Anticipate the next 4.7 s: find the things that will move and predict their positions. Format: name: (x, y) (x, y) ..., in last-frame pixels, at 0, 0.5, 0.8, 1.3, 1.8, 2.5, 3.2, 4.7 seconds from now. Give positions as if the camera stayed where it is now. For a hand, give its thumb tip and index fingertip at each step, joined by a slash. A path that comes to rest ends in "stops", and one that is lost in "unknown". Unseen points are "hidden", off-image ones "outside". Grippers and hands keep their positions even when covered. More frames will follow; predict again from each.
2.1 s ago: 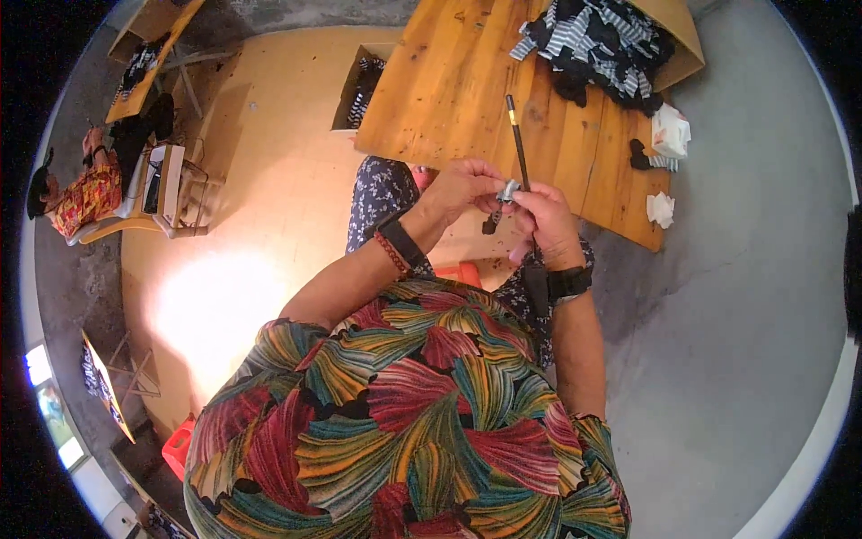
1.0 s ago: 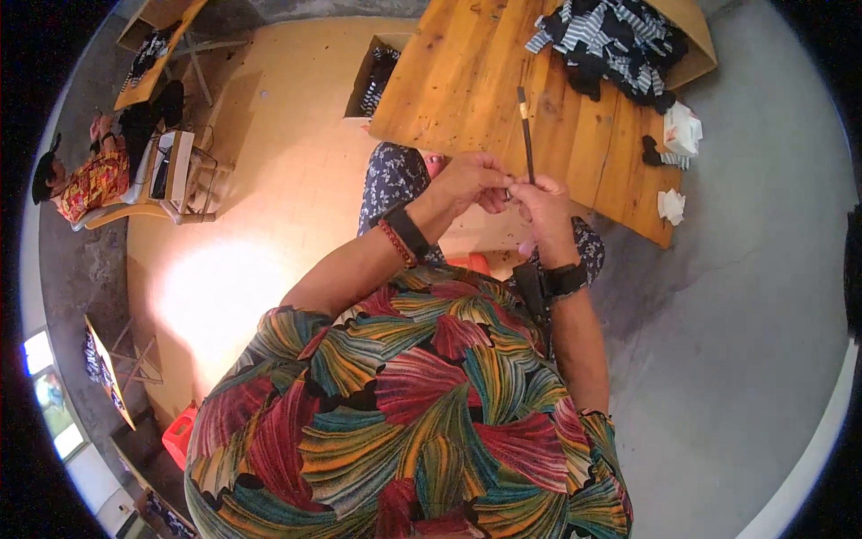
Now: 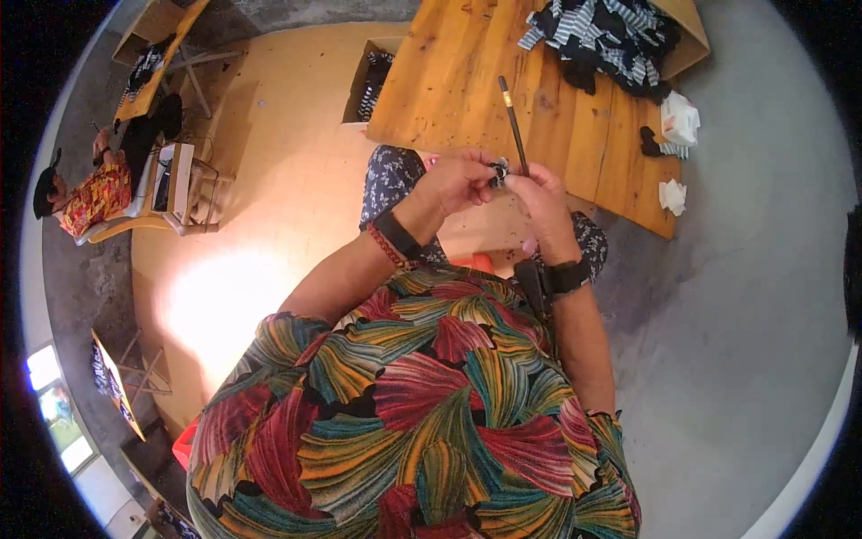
black and white striped fabric piece: (498, 174) (509, 169) (506, 183) (495, 190) (500, 175) (509, 149) (483, 136) (493, 150)
thin black stick with gold band: (517, 135) (532, 127) (514, 144) (511, 164) (491, 144) (472, 146) (470, 137) (494, 110)
left hand: (494, 171)/(503, 170) (501, 172)/(508, 167) (501, 200)/(498, 194) (487, 183)/(496, 177) (491, 185)/(500, 182) (490, 172)/(498, 163) (492, 168)/(499, 160) (482, 143)/(481, 141)
right hand: (510, 177)/(510, 182) (521, 168)/(517, 170) (510, 187)/(500, 181) (504, 192)/(502, 190) (482, 194)/(490, 193) (495, 182)/(506, 171) (502, 174)/(513, 176) (512, 154)/(520, 159)

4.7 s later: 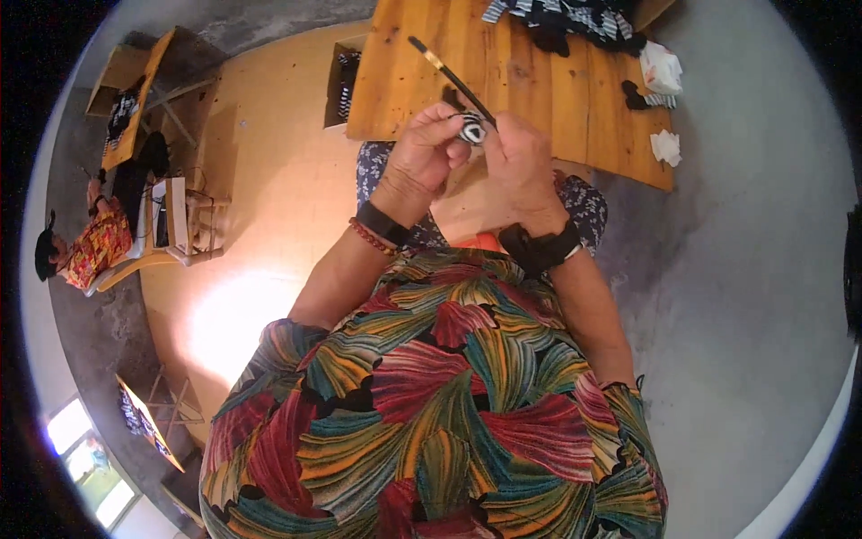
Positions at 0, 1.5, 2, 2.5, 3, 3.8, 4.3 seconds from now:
black and white striped fabric piece: (469, 127) (470, 135) (469, 126) (481, 137) (476, 142) (490, 133) (443, 121)
thin black stick with gold band: (462, 88) (478, 101) (489, 92) (522, 112) (490, 94) (531, 103) (494, 137)
left hand: (456, 121)/(455, 120) (462, 145)/(469, 136) (457, 136)/(461, 124) (468, 138)/(479, 125) (463, 129)/(467, 125) (485, 139)/(491, 108) (409, 78)/(434, 76)
right hand: (488, 127)/(498, 131) (487, 146)/(493, 153) (481, 131)/(485, 139) (496, 131)/(495, 129) (490, 136)/(488, 130) (507, 130)/(512, 114) (521, 169)/(512, 177)

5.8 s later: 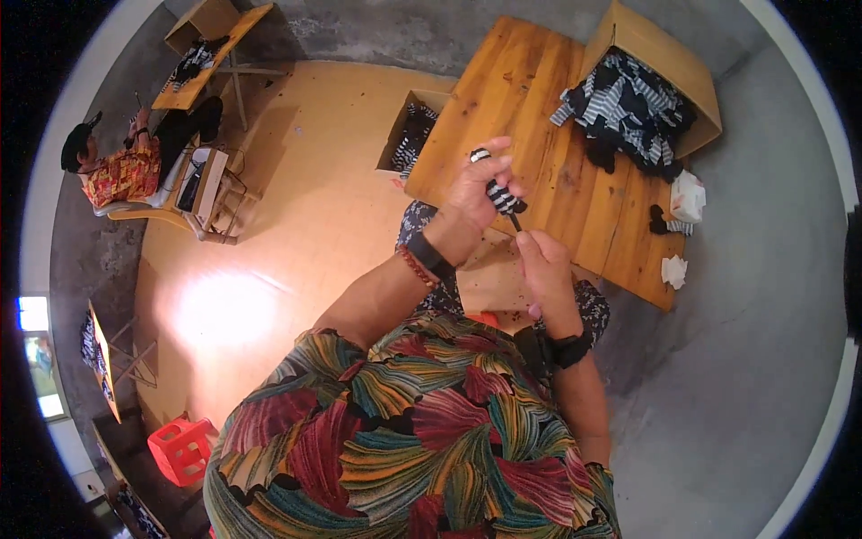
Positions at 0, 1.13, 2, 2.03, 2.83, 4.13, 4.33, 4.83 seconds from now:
black and white striped fabric piece: (498, 189) (506, 195) (515, 197) (514, 196) (516, 187) (506, 192) (488, 184) (494, 182)
thin black stick with gold band: (516, 222) (524, 239) hidden hidden hidden hidden (527, 237) (527, 236)
left hand: (503, 156)/(508, 143) (507, 159)/(517, 163) (535, 180)/(527, 166) (531, 175)/(526, 164) (530, 170)/(523, 144) (522, 173)/(518, 162) (491, 150)/(492, 148) (504, 149)/(500, 140)
right hand: (521, 235)/(514, 250) (531, 241)/(526, 258) (523, 245)/(515, 260) (525, 243)/(517, 258) (526, 238)/(519, 250) (524, 235)/(519, 254) (532, 253)/(532, 272) (530, 245)/(525, 262)

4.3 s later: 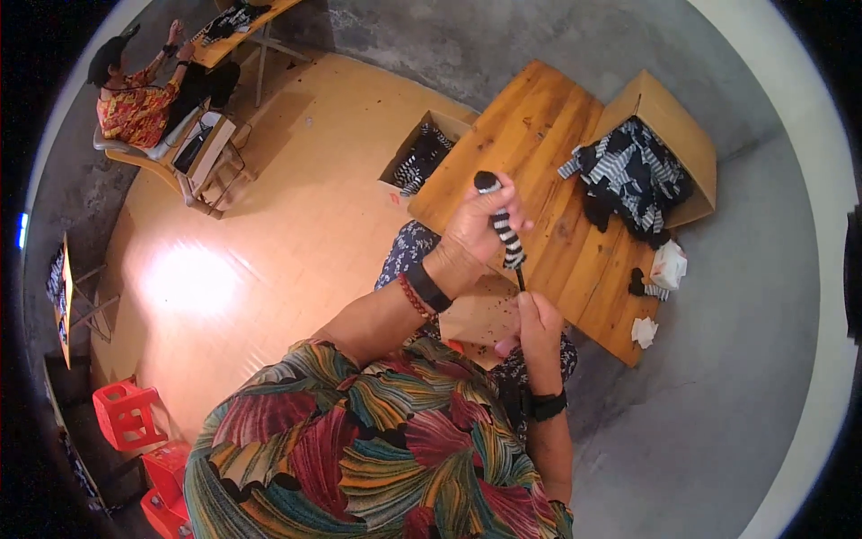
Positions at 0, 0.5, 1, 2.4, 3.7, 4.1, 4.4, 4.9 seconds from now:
black and white striped fabric piece: (501, 221) (508, 220) (510, 234) (529, 245) (516, 242) (509, 233) (523, 239) (546, 229)
left hand: (512, 191)/(511, 189) (526, 192)/(522, 183) (540, 237)/(545, 230) (542, 237)/(540, 230) (511, 189)/(517, 197) (491, 166)/(511, 184) (510, 187)/(521, 189) (543, 204)/(544, 194)
right hand: (522, 293)/(518, 311) (524, 286)/(514, 300) (523, 279)/(513, 295) (532, 288)/(520, 301) (531, 286)/(528, 296) (525, 300)/(514, 315) (527, 302)/(513, 313) (528, 288)/(514, 299)

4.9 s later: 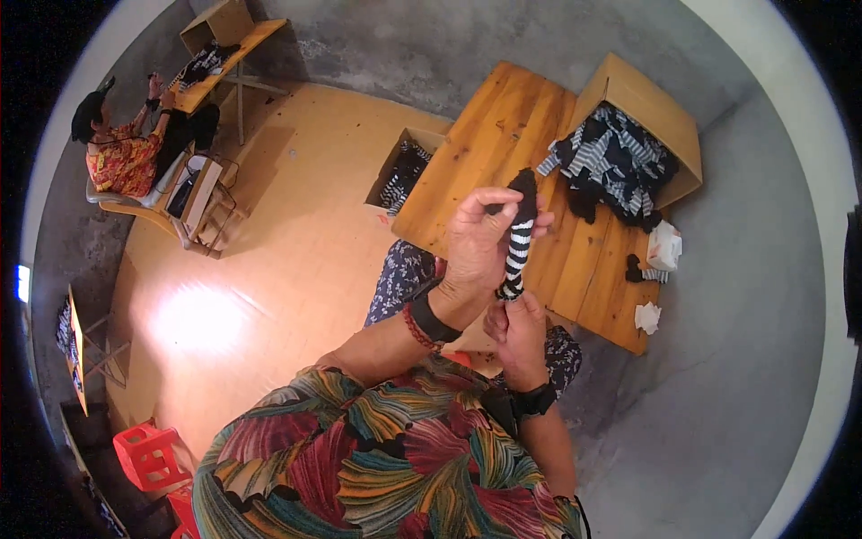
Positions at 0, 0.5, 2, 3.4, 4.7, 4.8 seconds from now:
black and white striped fabric piece: (521, 232) (516, 246) (525, 268) (509, 268) (512, 273) (518, 271)
left hand: (512, 208)/(512, 198) (502, 230)/(509, 227) (533, 248)/(532, 238) (519, 245)/(531, 238) (504, 205)/(517, 228) (512, 212)/(525, 240)
right hand: (513, 292)/(501, 304) (542, 299)/(534, 311) (540, 320)/(529, 334) (505, 319)/(499, 333) (517, 318)/(509, 329) (512, 315)/(505, 330)

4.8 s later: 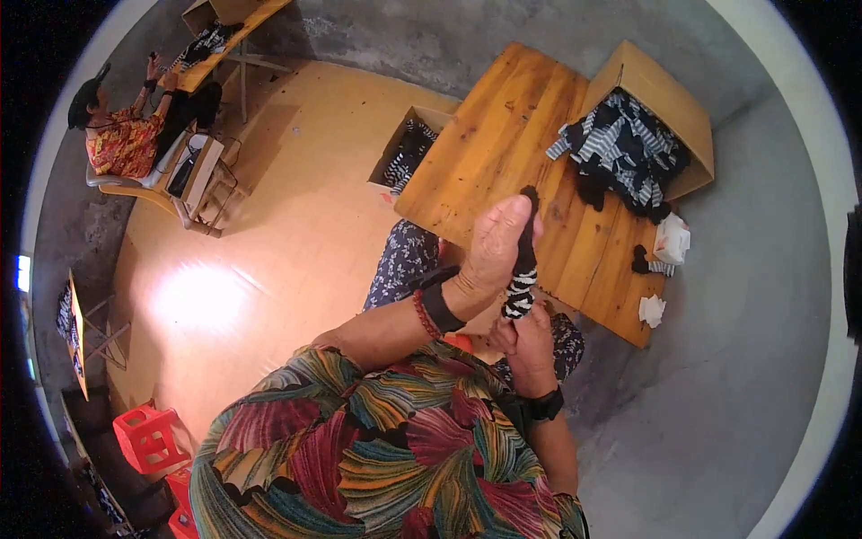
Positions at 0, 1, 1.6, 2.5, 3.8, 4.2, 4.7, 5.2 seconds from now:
black and white striped fabric piece: (524, 259) (516, 241) (518, 251) (517, 246) (512, 246) (513, 245) (528, 228) (520, 253)
left hand: (521, 198)/(532, 228) (509, 187)/(519, 198) (513, 179)/(524, 201) (508, 184)/(520, 200) (508, 185)/(520, 184) (507, 175)/(519, 188) (523, 179)/(530, 188) (518, 197)/(514, 212)
right hand: (515, 304)/(508, 319) (509, 293)/(502, 313) (521, 299)/(509, 313) (506, 295)/(499, 311) (521, 296)/(513, 313) (516, 296)/(506, 307) (531, 283)/(520, 301) (556, 301)/(546, 319)

